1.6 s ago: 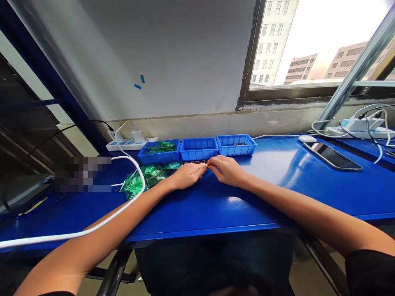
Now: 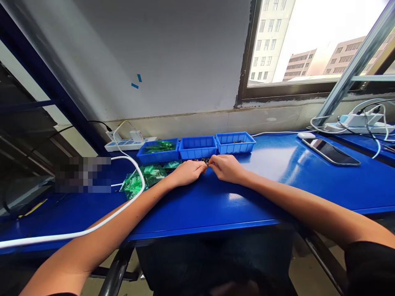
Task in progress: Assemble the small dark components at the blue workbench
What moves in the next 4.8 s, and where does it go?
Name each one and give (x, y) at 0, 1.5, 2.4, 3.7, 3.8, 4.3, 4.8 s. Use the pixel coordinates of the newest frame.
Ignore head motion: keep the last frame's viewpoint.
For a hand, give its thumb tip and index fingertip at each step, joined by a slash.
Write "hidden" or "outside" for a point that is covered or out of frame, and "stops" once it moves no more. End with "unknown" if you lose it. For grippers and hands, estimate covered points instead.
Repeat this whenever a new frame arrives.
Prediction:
left hand: (206, 166)/(202, 176) (199, 163)/(199, 165) (205, 170)/(205, 170) (206, 170)/(203, 173) stops

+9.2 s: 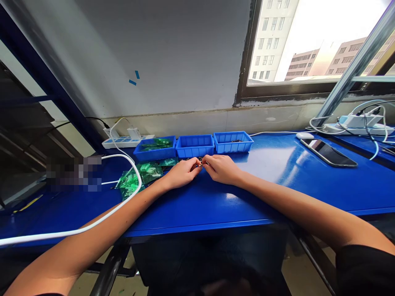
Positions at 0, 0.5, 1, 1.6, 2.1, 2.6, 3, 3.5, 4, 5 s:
small dark component: (201, 163) (201, 161) (209, 155) hidden hidden hidden hidden hidden hidden hidden
left hand: (202, 168)/(200, 172) (202, 166)/(199, 172) (201, 172)/(202, 173) (201, 175)/(205, 173) (202, 174)/(204, 173) (202, 171)/(203, 175) (200, 171)/(202, 174) (199, 166)/(201, 164) (197, 168)/(199, 167) (203, 167)/(202, 160)
right hand: (204, 165)/(202, 165) (203, 164)/(201, 163) (209, 155)/(208, 158) (243, 134)/(243, 138) (229, 138)/(228, 141) (214, 152)/(213, 157) (210, 154)/(210, 159) (209, 161)/(209, 163) (207, 165)/(207, 165) (204, 166)/(204, 167)

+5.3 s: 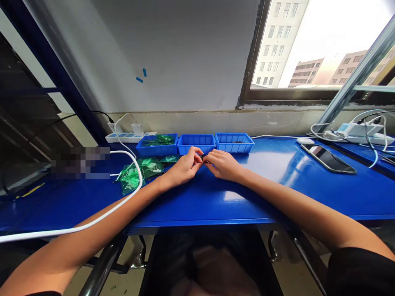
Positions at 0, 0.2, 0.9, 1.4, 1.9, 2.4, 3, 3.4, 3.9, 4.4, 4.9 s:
left hand: (202, 166)/(203, 158) (203, 168)/(204, 159) (200, 168)/(199, 167) (201, 169)/(200, 169) (202, 169)/(201, 170) (201, 170)/(202, 169) (201, 170)/(200, 172) stops

